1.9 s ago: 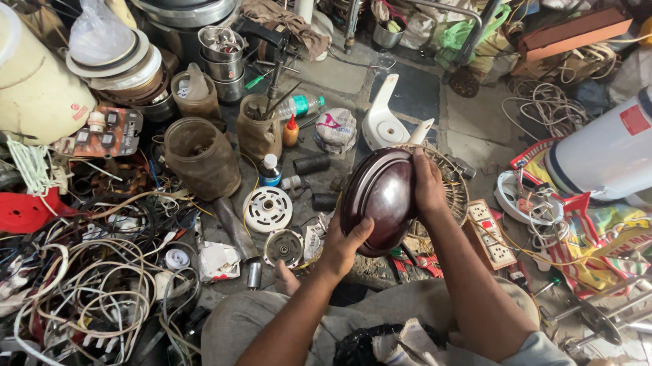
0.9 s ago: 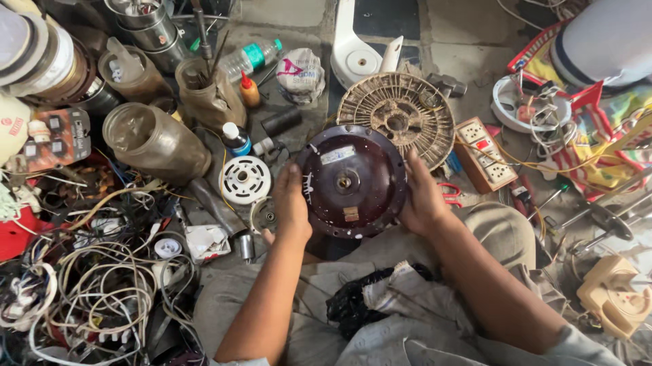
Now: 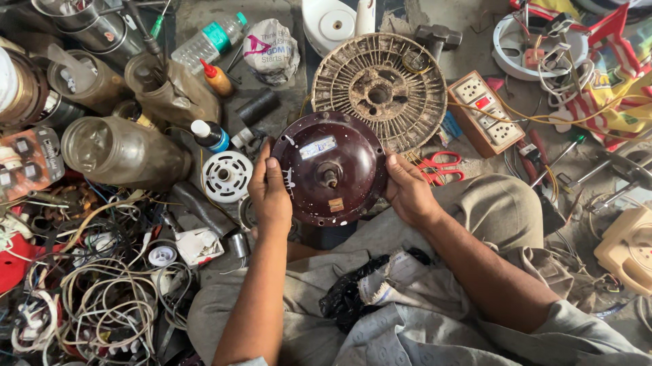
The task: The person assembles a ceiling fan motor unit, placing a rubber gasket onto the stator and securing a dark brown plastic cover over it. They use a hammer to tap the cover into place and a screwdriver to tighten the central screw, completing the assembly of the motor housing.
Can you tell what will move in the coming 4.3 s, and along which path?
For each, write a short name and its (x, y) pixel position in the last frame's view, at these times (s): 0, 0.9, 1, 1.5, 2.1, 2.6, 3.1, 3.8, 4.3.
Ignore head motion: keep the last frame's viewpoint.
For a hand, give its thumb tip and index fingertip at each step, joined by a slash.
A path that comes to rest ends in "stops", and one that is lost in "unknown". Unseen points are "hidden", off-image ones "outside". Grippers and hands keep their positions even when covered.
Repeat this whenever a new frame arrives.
dark brown ceiling fan motor housing: (329, 170) (331, 171) (333, 170) (327, 163) (324, 164) (287, 171) hidden hidden hidden
steel hammer: (437, 42) (437, 42) (437, 42) (437, 42) (437, 42) (437, 42) (437, 42) (456, 44) (318, 129)
left hand: (273, 159)/(270, 140) (278, 161)/(275, 143) (280, 163)/(276, 142) (267, 158)/(262, 140) (324, 190)/(273, 128) (251, 156)/(277, 137) unknown
right hand: (393, 157)/(371, 150) (389, 151)/(370, 151) (389, 145)/(367, 156) (384, 138)/(365, 144) (374, 124)/(366, 128) (354, 107)/(349, 106) (448, 77)/(444, 75) (456, 37)/(455, 39) (365, 136)/(369, 135)

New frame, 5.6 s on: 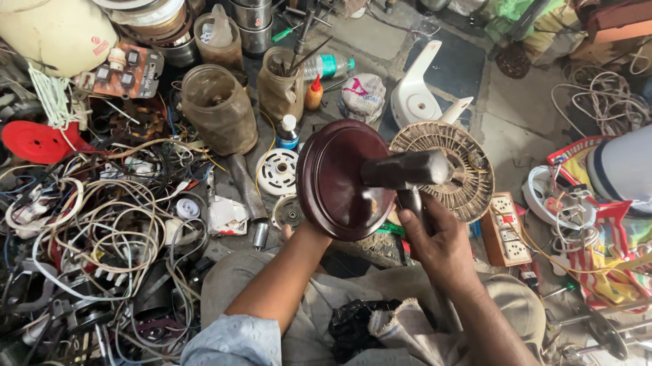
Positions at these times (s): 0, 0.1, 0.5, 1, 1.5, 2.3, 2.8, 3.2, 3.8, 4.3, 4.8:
dark brown ceiling fan motor housing: hidden hidden hidden hidden hidden (350, 184) (442, 187) (435, 176) stops
steel hammer: (410, 188) (414, 187) (408, 194) (394, 192) (372, 240) (346, 260) stops
small grey and white plastic container: (328, 148) (328, 148) (328, 148) (328, 148) (328, 148) (328, 148) (328, 148) (328, 148) (303, 146) (317, 208) (315, 197)
right hand: (405, 216)/(411, 198) (409, 213)/(413, 197) (400, 220)/(407, 198) (387, 215)/(387, 202) (382, 249)/(373, 228) (373, 257)/(369, 247) (481, 223)/(480, 221) (472, 220)/(470, 222) (388, 258)/(389, 257) (353, 207)/(353, 206) (319, 154)/(317, 152)

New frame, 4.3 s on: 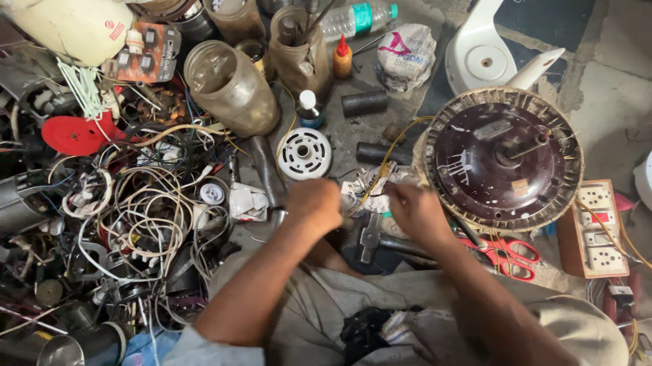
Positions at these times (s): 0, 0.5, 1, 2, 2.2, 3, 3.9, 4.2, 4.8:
dark brown ceiling fan motor housing: (496, 162) (496, 162) (496, 162) (501, 164) (505, 167) (497, 166) (489, 164) (507, 168) (532, 244)
small grey and white plastic container: (345, 202) (346, 186) (347, 173) (340, 175) stops
left hand: (335, 213)/(330, 205) (342, 208)/(345, 204) (342, 184)/(335, 176) (462, 212)/(437, 134) (471, 216)/(447, 136) (462, 218)/(441, 134) (513, 157)/(493, 95) (525, 172)/(518, 120) (573, 261)/(574, 200)
right hand: (391, 196)/(392, 194) (357, 130)/(355, 127) (390, 198)/(394, 186) (500, 213)/(506, 206) (498, 216)/(506, 209) (491, 217)/(499, 211) (530, 218)/(531, 212) (536, 225)/(514, 218) (573, 231)/(538, 209)

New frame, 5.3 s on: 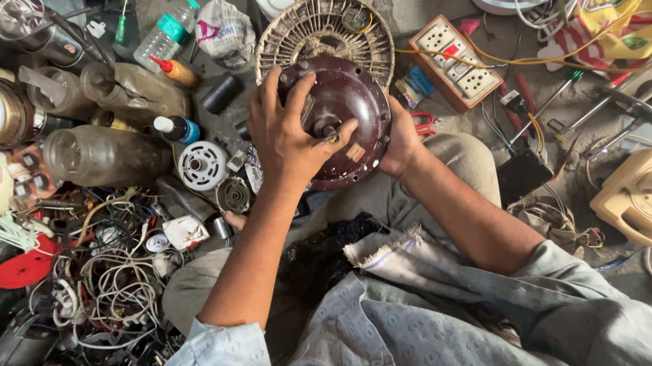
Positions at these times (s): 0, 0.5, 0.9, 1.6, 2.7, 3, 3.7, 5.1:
dark brown ceiling fan motor housing: (328, 123) (332, 113) (334, 111) (332, 104) (314, 77) (322, 80) (318, 82) (312, 87)
left hand: (354, 120)/(308, 77) (361, 104)/(305, 65) (365, 98)/(301, 59) (348, 93)/(292, 67) (284, 53)/(278, 64) (308, 60)/(270, 66) (326, 66)/(269, 64) (334, 146)/(258, 99)
right hand: (378, 92)/(348, 97) (383, 88)/(346, 89) (392, 79)/(352, 81) (393, 72)/(355, 75) (365, 91)/(334, 94) (366, 88)/(348, 92) (376, 89)/(379, 78) (348, 133)/(349, 123)

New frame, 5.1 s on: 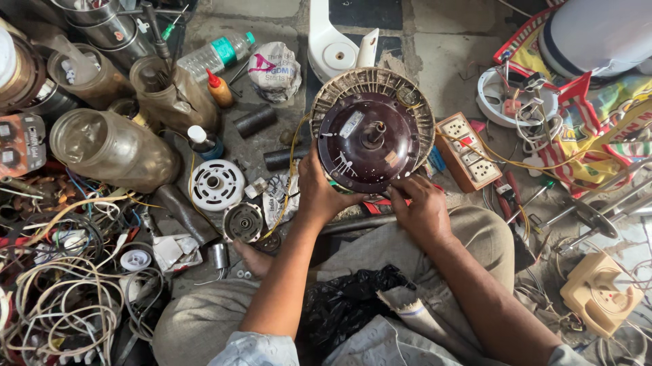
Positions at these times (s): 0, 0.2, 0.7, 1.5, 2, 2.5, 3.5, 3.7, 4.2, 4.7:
dark brown ceiling fan motor housing: (369, 142) (369, 142) (369, 140) (372, 144) (371, 141) (369, 143) (366, 122) (372, 130) (355, 133) (351, 142)
left hand: (371, 198)/(314, 138) (370, 198)/(314, 137) (369, 197)/(317, 136) (367, 198)/(317, 137) (358, 192)/(320, 138) (347, 182)/(322, 139) (333, 92)/(325, 63) (349, 95)/(345, 60) (301, 110)/(295, 81) (290, 135)/(286, 95)
right hand: (392, 190)/(394, 182) (393, 187)/(395, 180) (390, 188)/(395, 179) (423, 122)/(408, 128) (425, 131)/(409, 123) (425, 135)/(409, 120) (409, 154)/(389, 133) (408, 152)/(383, 137) (406, 155)/(382, 140) (414, 156)/(389, 148)

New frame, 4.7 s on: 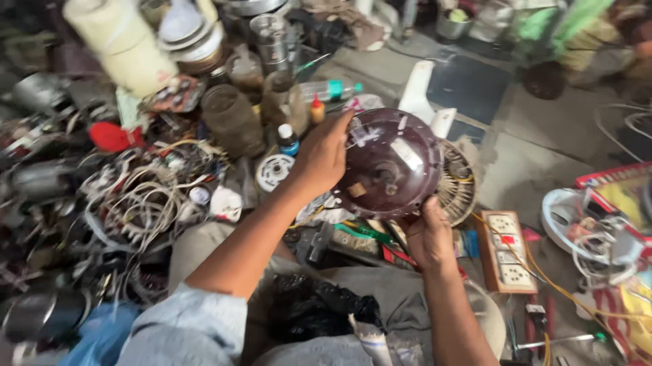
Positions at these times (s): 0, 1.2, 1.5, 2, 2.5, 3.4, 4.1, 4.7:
dark brown ceiling fan motor housing: (387, 165) (374, 162) (377, 163) (382, 163) (384, 153) (406, 174) (434, 173) (436, 173)
left hand: (345, 137)/(353, 109) (347, 121)/(340, 114) (349, 122)/(344, 111) (348, 126)/(353, 107) (337, 123)/(343, 107) (364, 158)/(366, 147) (420, 150)/(430, 133) (432, 166)/(435, 141)
right hand: (436, 202)/(420, 190) (411, 208)/(406, 187) (411, 207)/(405, 186) (415, 205)/(407, 188) (423, 200)/(433, 181) (446, 204)/(451, 188) (473, 197)/(480, 188) (447, 166)/(454, 161)

